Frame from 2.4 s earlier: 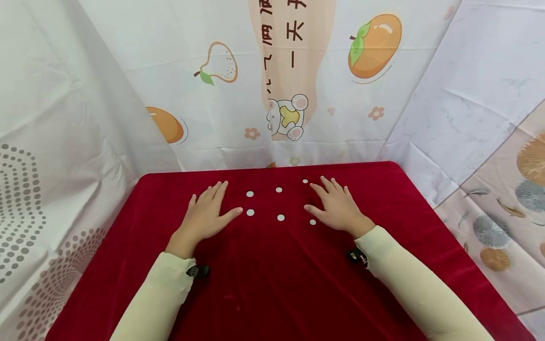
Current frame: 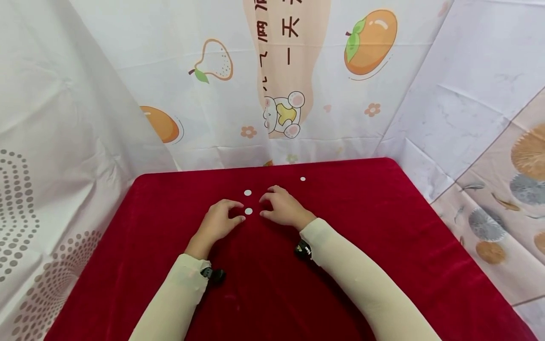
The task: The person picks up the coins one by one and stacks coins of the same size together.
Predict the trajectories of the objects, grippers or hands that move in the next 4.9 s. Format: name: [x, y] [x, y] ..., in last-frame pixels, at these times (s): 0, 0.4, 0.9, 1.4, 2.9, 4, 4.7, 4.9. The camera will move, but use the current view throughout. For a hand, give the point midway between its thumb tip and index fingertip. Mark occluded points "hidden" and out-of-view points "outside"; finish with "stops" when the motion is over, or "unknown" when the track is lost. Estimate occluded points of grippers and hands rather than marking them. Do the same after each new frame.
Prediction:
right hand: [258, 210] [253, 213] [249, 214] [248, 214] [247, 217] stops

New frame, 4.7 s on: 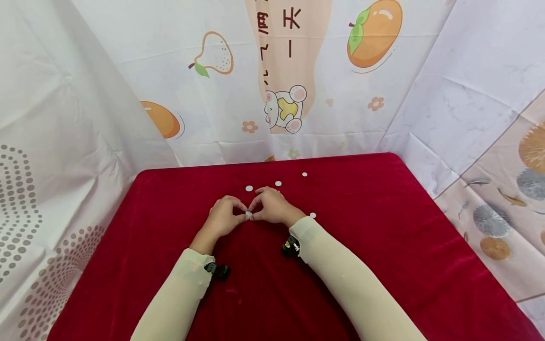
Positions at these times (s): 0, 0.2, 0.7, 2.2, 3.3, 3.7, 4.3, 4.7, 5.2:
silver coin: [249, 215] [249, 215] [250, 215] [267, 218] [275, 230] stops
left hand: [245, 216] [245, 216] [246, 217] [263, 220] [272, 233] stops
right hand: [247, 216] [247, 216] [249, 216] [266, 219] [276, 233] [277, 236] stops

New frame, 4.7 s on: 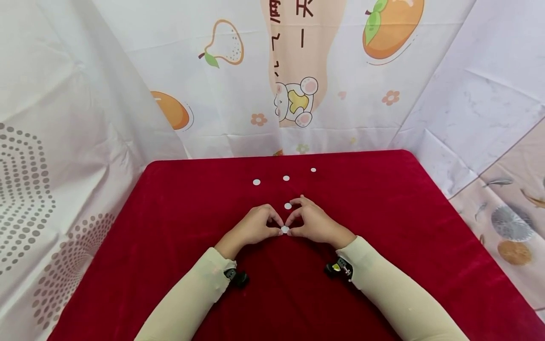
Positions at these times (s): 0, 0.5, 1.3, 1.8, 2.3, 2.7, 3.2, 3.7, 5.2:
left hand: [280, 232] [280, 232] [279, 232] [274, 229] [267, 201] [263, 177] [252, 171] [250, 174] [254, 185]

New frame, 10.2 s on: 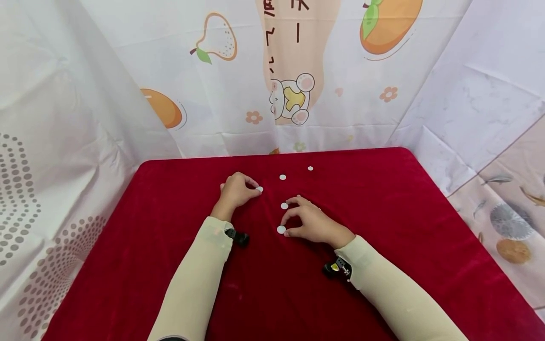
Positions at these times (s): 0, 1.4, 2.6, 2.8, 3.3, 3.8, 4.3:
silver coin: [260, 189] [264, 204] [275, 223] [277, 225] [279, 227] stops
left hand: [256, 190] [261, 207] [273, 227] [274, 229] [276, 232] stops

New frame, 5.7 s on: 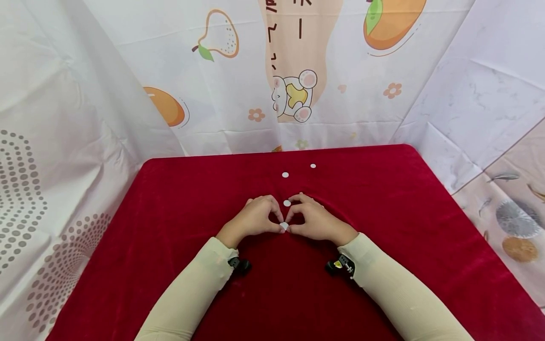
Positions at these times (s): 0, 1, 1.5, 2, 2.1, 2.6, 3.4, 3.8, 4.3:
silver coin: [284, 227] [284, 227] [284, 227] [284, 227] [284, 227] [284, 227] [281, 227] [273, 223] [264, 220]
silver coin: [284, 225] [284, 226] [282, 226] [282, 226] [282, 226] [275, 224] [281, 226] [273, 222] [264, 219]
left hand: [282, 230] [281, 230] [280, 230] [278, 230] [278, 230] [273, 228] [280, 230] [272, 226] [263, 222]

